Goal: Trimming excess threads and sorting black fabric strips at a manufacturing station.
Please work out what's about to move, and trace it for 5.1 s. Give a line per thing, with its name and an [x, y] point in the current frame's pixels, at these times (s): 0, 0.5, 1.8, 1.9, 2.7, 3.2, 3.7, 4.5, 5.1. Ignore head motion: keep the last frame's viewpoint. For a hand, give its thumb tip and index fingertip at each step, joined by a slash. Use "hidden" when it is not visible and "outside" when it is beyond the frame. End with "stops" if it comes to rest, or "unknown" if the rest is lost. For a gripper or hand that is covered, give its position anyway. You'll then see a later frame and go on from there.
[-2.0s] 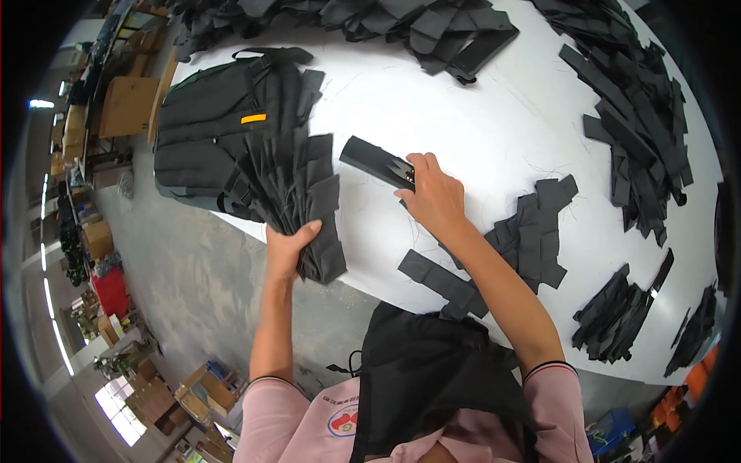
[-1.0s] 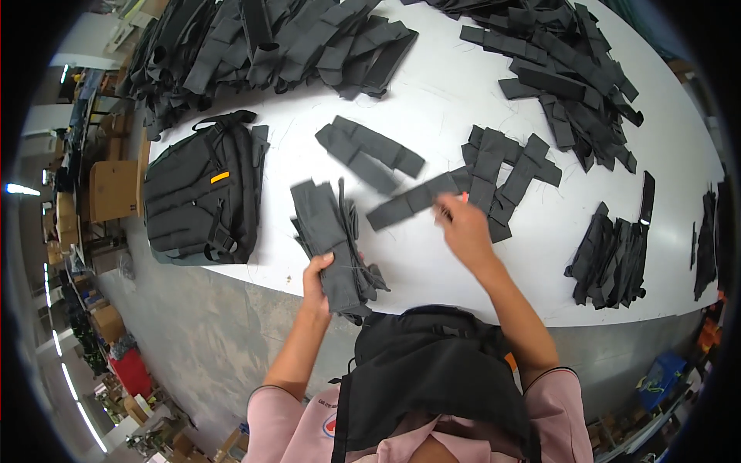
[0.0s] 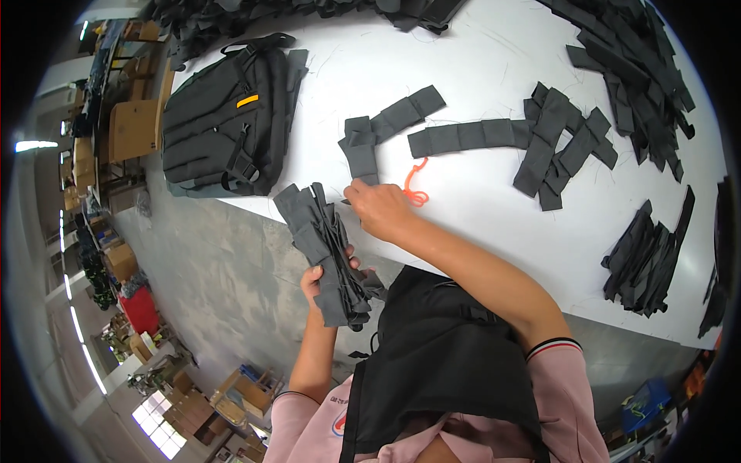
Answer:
thread snips with orange cord: [351, 201] [349, 205] [502, 270] [507, 261] [413, 194] [384, 193] [361, 197] [466, 177] [444, 183]
thick bundle of black fabric strips: [325, 252] [314, 265] [608, 241] stops
bundle of black fabric strips: [362, 160] [362, 160] [362, 160] [362, 160] [354, 217] [354, 229] [343, 241] [397, 202] [381, 203]
black fabric strip: [406, 112] [406, 112] [406, 112] [406, 112] [403, 155] [406, 173] [404, 171] hidden hidden
left hand: [315, 270]/[343, 242] [306, 285]/[333, 251] [588, 200]/[597, 182] [434, 133]/[432, 109] [376, 228]/[355, 217] [370, 233]/[360, 223] [360, 246]/[348, 230] [403, 223]/[413, 212] [392, 228]/[394, 218]
right hand: [363, 208]/[358, 198] [360, 212]/[357, 203] [486, 273]/[490, 265] [494, 257]/[494, 258] [416, 206]/[416, 186] [388, 201]/[387, 189] [372, 204]/[369, 195] [458, 183]/[467, 169] [445, 194]/[448, 182]

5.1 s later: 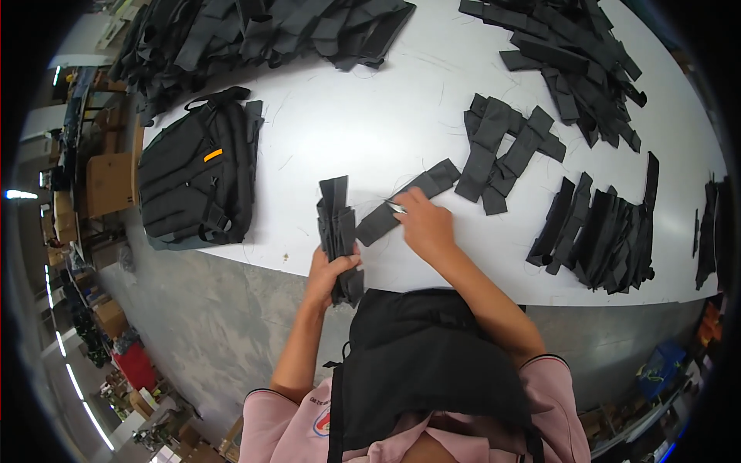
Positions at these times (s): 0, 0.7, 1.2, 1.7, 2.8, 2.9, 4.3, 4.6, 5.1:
thread snips with orange cord: [398, 208] [372, 190] [428, 201] [511, 225] [408, 234] [395, 238] [354, 238] [422, 238] [414, 213]
bundle of black fabric strips: [339, 236] [337, 210] [411, 184] [493, 165] [351, 276] [333, 281] [303, 293] [363, 201] [334, 250]
black fabric strip: [408, 200] [423, 183] hidden hidden hidden hidden hidden hidden hidden
black fabric strip with dark band: hidden hidden hidden hidden [393, 116] [393, 116] [393, 116] [393, 116] [388, 192]
left hand: [355, 257]/[356, 248] [352, 236]/[344, 220] [410, 192]/[401, 190] [408, 183]/[467, 167] [353, 279]/[367, 279] [343, 286]/[357, 288] [323, 305]/[332, 299] [368, 212]/[359, 184] [348, 267]/[357, 245]
right hand: [401, 218]/[402, 207] [381, 195]/[381, 182] [419, 204]/[425, 191] [476, 201]/[513, 154] [408, 245]/[411, 230] [397, 251]/[397, 235] [364, 249]/[359, 241] [412, 248]/[417, 234] [410, 222]/[415, 206]

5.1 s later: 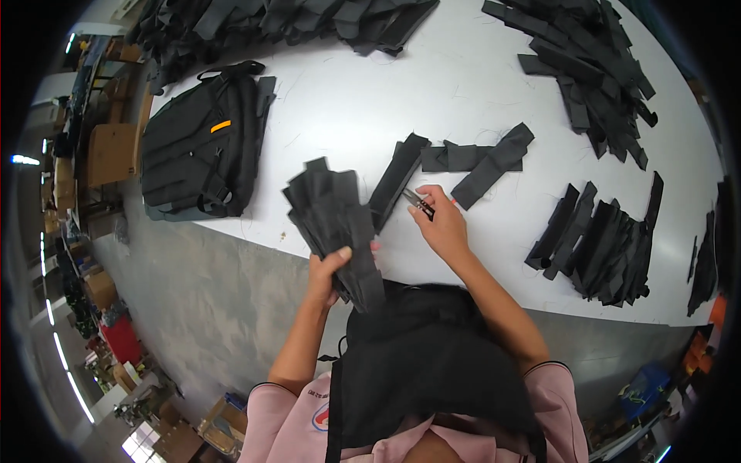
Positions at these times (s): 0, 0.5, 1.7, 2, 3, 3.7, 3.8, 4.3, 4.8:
thread snips with orange cord: [419, 204] [348, 217] [389, 227] [396, 217] [502, 169] [458, 196] [438, 203] [441, 211] [388, 198]
bundle of black fabric strips: [336, 231] [305, 245] [276, 227] [360, 194] [356, 197] [363, 200] [367, 204] [358, 202] [349, 205]
black fabric strip with dark band: [396, 179] [363, 184] [346, 197] hidden hidden hidden hidden hidden hidden
black fabric strip: [493, 166] [493, 166] [493, 166] [493, 166] [494, 150] [452, 191] [431, 188] [420, 167] [420, 167]
left hand: [348, 250]/[359, 230] [310, 261]/[323, 234] [297, 250]/[283, 221] [353, 212]/[341, 170] [340, 222]/[373, 201] [365, 220]/[375, 195] [373, 221]/[378, 201] [352, 218]/[366, 204] [339, 219]/[370, 203]
right hand: [415, 212]/[421, 196] [357, 227]/[356, 213] [387, 234]/[390, 223] [386, 216]/[378, 221] [481, 164]/[490, 162] [447, 200]/[457, 200] [430, 205]/[441, 202] [438, 218]/[439, 203] [401, 213]/[397, 204]

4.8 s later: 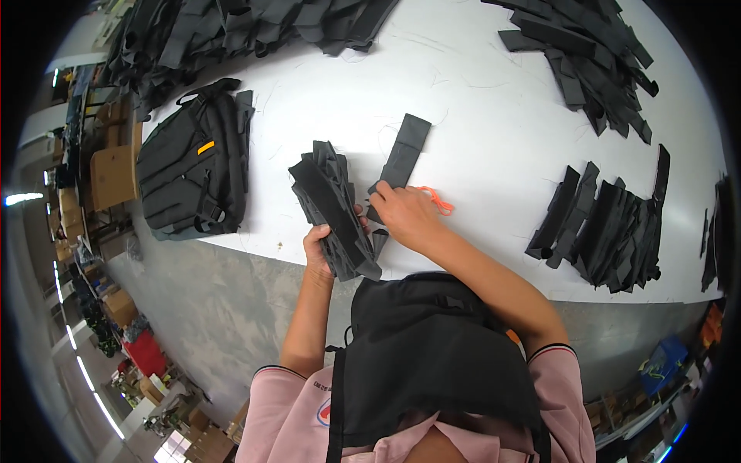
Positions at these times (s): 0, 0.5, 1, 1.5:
thread snips with orange cord: [374, 199] [385, 209] [391, 173] [488, 173]
bundle of black fabric strips: [335, 211] [323, 216] [300, 227] [364, 194]
black fabric strip: [402, 162] [402, 162] [402, 162] [460, 172]
left hand: [325, 227]/[357, 206] [316, 234]/[344, 207] [292, 254]/[322, 214] [363, 212]/[371, 192]
right hand: [389, 212]/[383, 204] [392, 218]/[387, 207] [400, 183]/[394, 165] [476, 184]/[488, 180]

